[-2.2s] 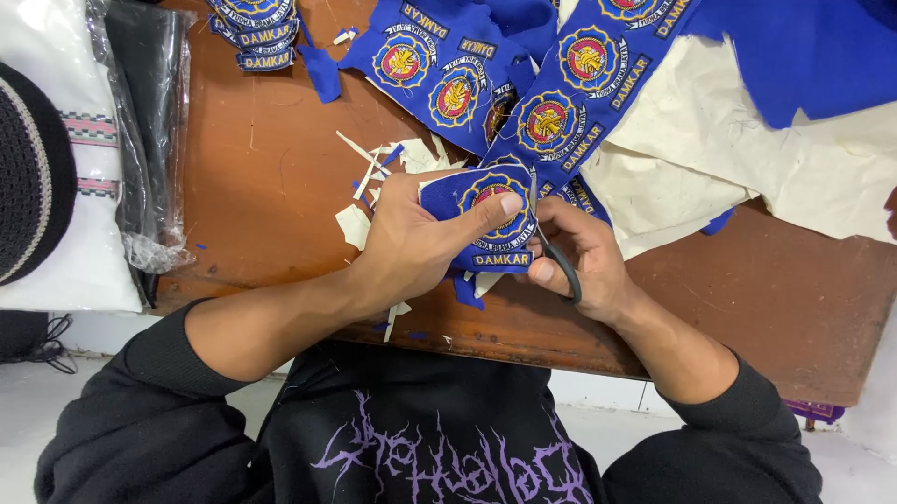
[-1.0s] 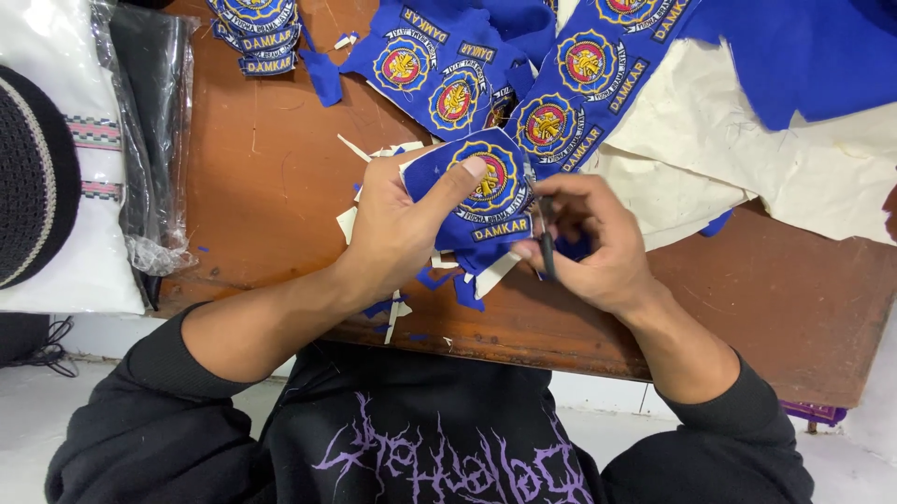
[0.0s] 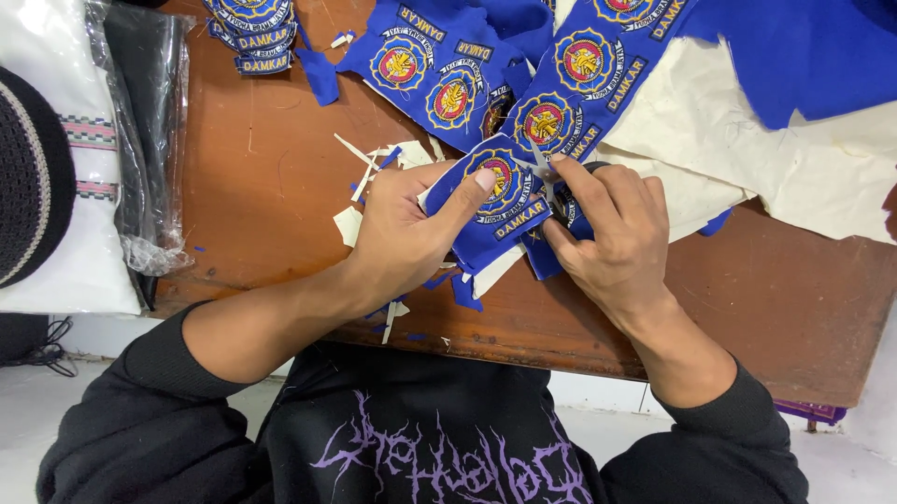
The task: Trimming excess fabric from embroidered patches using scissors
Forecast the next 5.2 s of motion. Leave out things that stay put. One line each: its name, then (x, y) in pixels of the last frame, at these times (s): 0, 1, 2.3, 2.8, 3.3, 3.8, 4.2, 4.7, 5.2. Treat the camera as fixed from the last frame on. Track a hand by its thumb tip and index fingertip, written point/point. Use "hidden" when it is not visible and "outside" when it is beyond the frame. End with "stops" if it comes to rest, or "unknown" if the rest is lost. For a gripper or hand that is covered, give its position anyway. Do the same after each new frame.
blue embroidered DAMKAR patch: (488, 199) (488, 201) (504, 229) (493, 213) (487, 208) (491, 216) (494, 223) (492, 229) (491, 218)
black-handled scissors: (556, 182) (572, 177) (582, 208) (600, 201) (573, 202) (568, 205) (569, 208) (568, 213) (580, 202)
left hand: (477, 179)/(487, 207) (490, 172)/(501, 200) (508, 203)/(498, 238) (485, 194)/(487, 224) (487, 184)/(498, 211) (490, 195)/(490, 230) (490, 200)/(488, 235) (490, 203)/(492, 231) (486, 196)/(490, 224)
right hand: (542, 197)/(556, 158) (546, 188)/(577, 152) (537, 211)/(564, 178) (561, 192)/(598, 162) (563, 200)/(563, 178) (563, 209)/(559, 184) (568, 207)/(558, 187) (571, 211)/(560, 195) (565, 210)/(568, 185)

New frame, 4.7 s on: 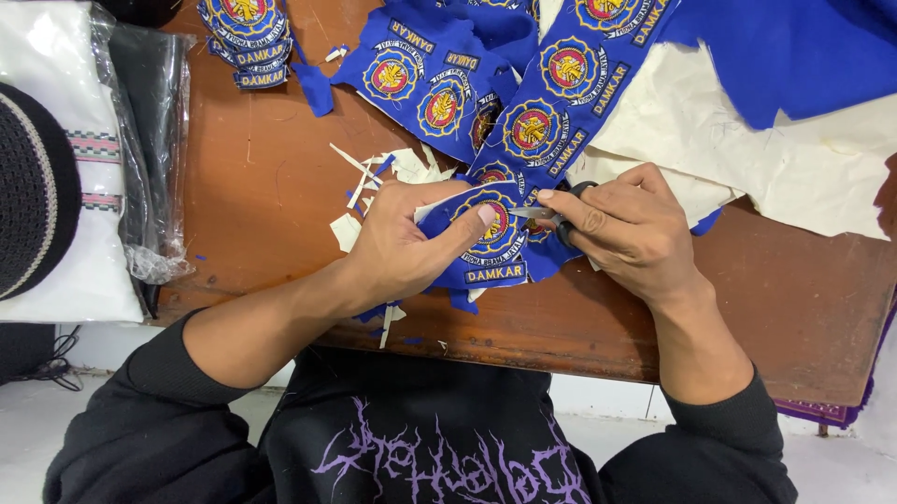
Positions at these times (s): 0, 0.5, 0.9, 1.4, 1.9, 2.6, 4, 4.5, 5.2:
blue embroidered DAMKAR patch: (481, 231) (480, 221) (479, 216) (479, 215) (483, 218) (472, 207) (473, 208) (481, 220) (470, 197)
black-handled scissors: (555, 214) (566, 204) (598, 195) (554, 218) (546, 239) (573, 223) (575, 238) (567, 254) (581, 218)
left hand: (478, 206)/(481, 233) (474, 199)/(479, 227) (472, 192)/(485, 211) (475, 195)/(488, 202) (494, 210)/(501, 203) (476, 199)/(482, 192) (478, 192)/(486, 197) (482, 203)/(492, 218) (467, 180)/(473, 197)
right hand: (558, 213)/(546, 197) (553, 211)/(554, 187) (551, 219)/(580, 168) (538, 238)/(541, 187) (543, 251)/(530, 204) (561, 253)/(561, 180) (578, 284)/(555, 224) (577, 296)/(543, 243) (593, 254)/(558, 206)

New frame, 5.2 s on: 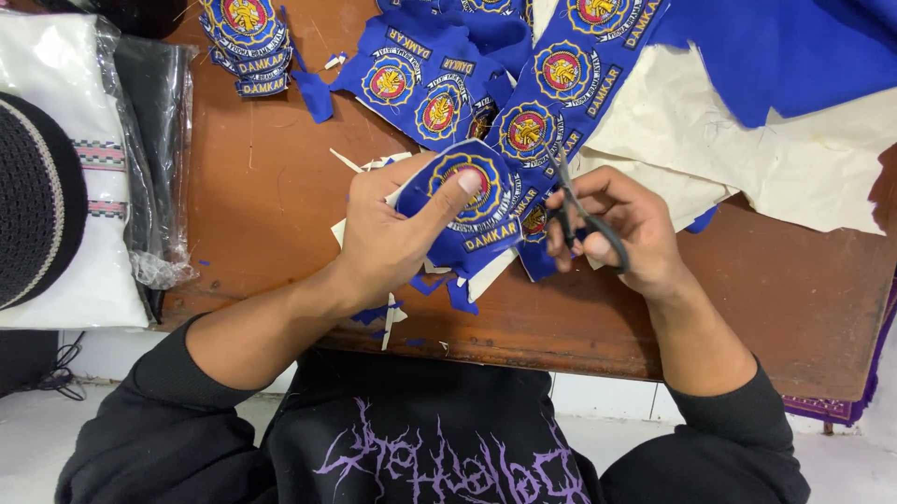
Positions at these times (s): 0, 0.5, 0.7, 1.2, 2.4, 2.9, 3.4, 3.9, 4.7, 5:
blue embroidered DAMKAR patch: (468, 197) (472, 215) (472, 216) (476, 218) (487, 229) (487, 233) (488, 240) stops
black-handled scissors: (577, 216) (572, 244) (570, 245) (563, 247) (548, 258) stops
left hand: (464, 181)/(471, 197) (471, 192)/(477, 210) (472, 195)/(477, 213) (474, 201)/(482, 218) (495, 213)/(502, 226) (495, 214)/(502, 225) (502, 220)/(512, 232) (492, 226)/(503, 237) stops
right hand: (589, 251)/(555, 205) (598, 286)/(552, 244) (594, 286)/(550, 244) (587, 290)/(546, 246) (542, 285)/(517, 227) (541, 281)/(518, 228) (538, 289)/(516, 240) (544, 293)/(508, 232) (545, 293)/(521, 238) (540, 290)/(516, 233)

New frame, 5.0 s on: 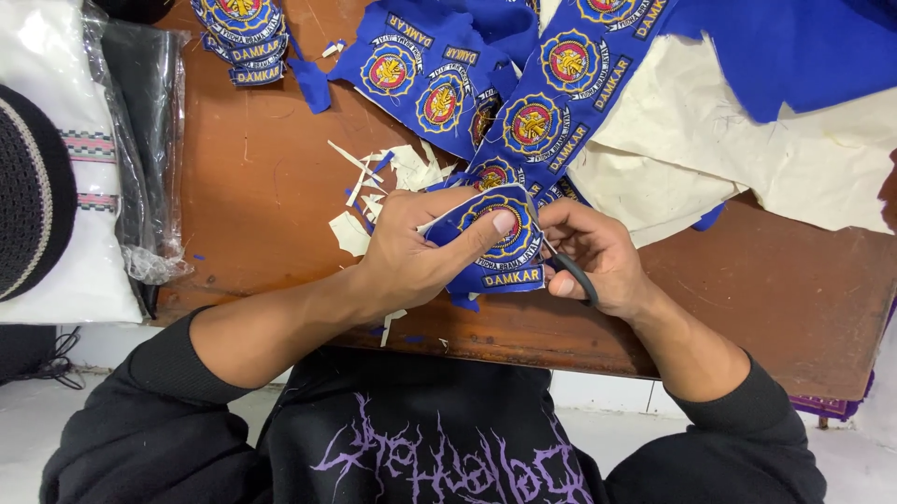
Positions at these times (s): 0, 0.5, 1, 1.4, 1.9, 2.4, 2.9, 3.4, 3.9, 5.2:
left hand: (497, 221)/(506, 229) (502, 218)/(515, 225) (495, 202)/(511, 204) (496, 203)/(503, 215) (496, 206)/(502, 217) (501, 209)/(510, 216) (501, 213)/(512, 217) (501, 214)/(512, 217) (500, 214)/(511, 217) (500, 205)/(510, 217)
right hand: (544, 289)/(520, 230) (544, 287)/(520, 228) (545, 281)/(521, 224) (534, 280)/(520, 225) stops

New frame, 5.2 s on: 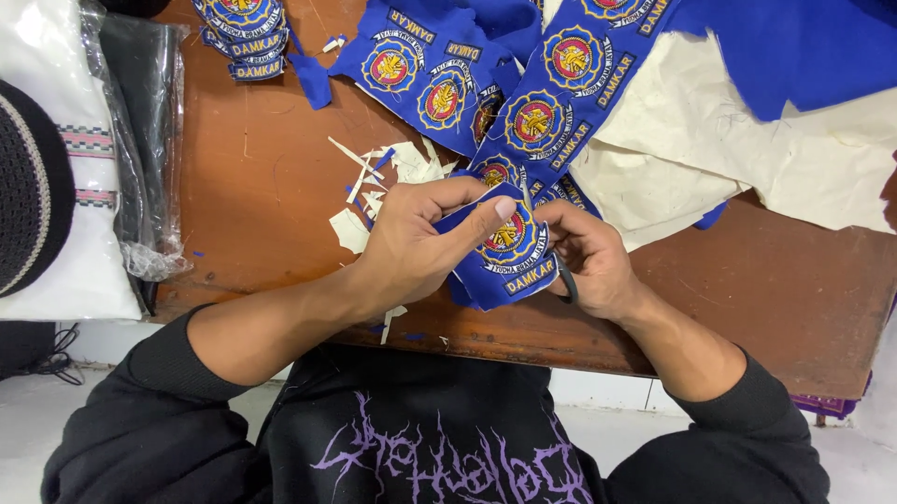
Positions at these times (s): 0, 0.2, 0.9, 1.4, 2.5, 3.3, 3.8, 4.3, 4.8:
right hand: (533, 278)/(518, 224) (529, 278)/(517, 224) (529, 278)/(519, 223) (528, 276)/(520, 222) (541, 280)/(524, 247) (541, 283)/(520, 233) stops

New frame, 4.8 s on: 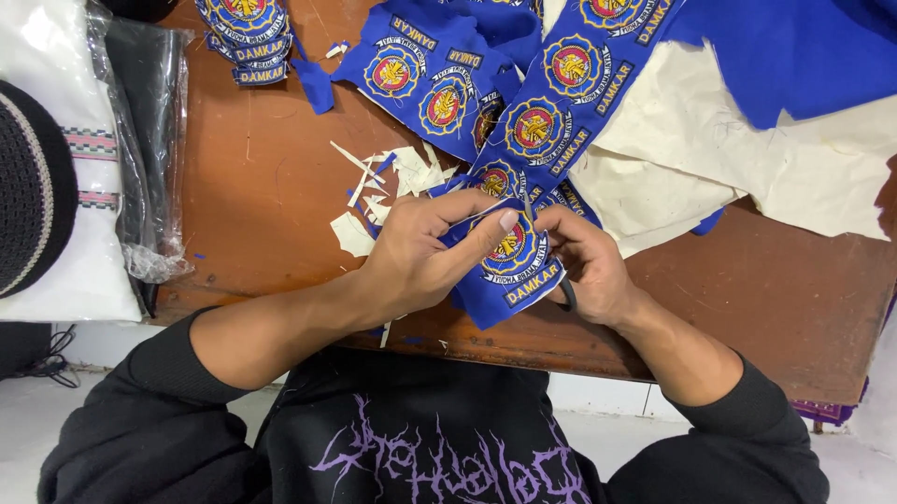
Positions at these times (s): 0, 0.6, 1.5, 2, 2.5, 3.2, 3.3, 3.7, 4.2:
blue embroidered DAMKAR patch: (502, 258) (503, 258) (503, 256) (504, 257) (506, 250) (477, 194) (479, 199) (477, 208) (473, 200)
black-handled scissors: (552, 258) (553, 257) (553, 257) (552, 256) (557, 259) (544, 232) (545, 230) (542, 235) (541, 247)
left hand: (507, 218)/(523, 229) (505, 217)/(517, 230) (505, 217)/(518, 230) (507, 216)/(519, 229) (507, 212)/(514, 221) (480, 166)/(458, 134) (477, 178)/(499, 193) (478, 177)/(508, 175) (477, 168)/(433, 142)
right hand: (536, 285)/(523, 231) (531, 286)/(523, 230) (532, 285)/(526, 230) (531, 284)/(519, 228) (528, 276)/(523, 221) (531, 250)/(523, 228) (533, 247)/(523, 229) (536, 261)/(525, 234) (529, 270)/(520, 237)

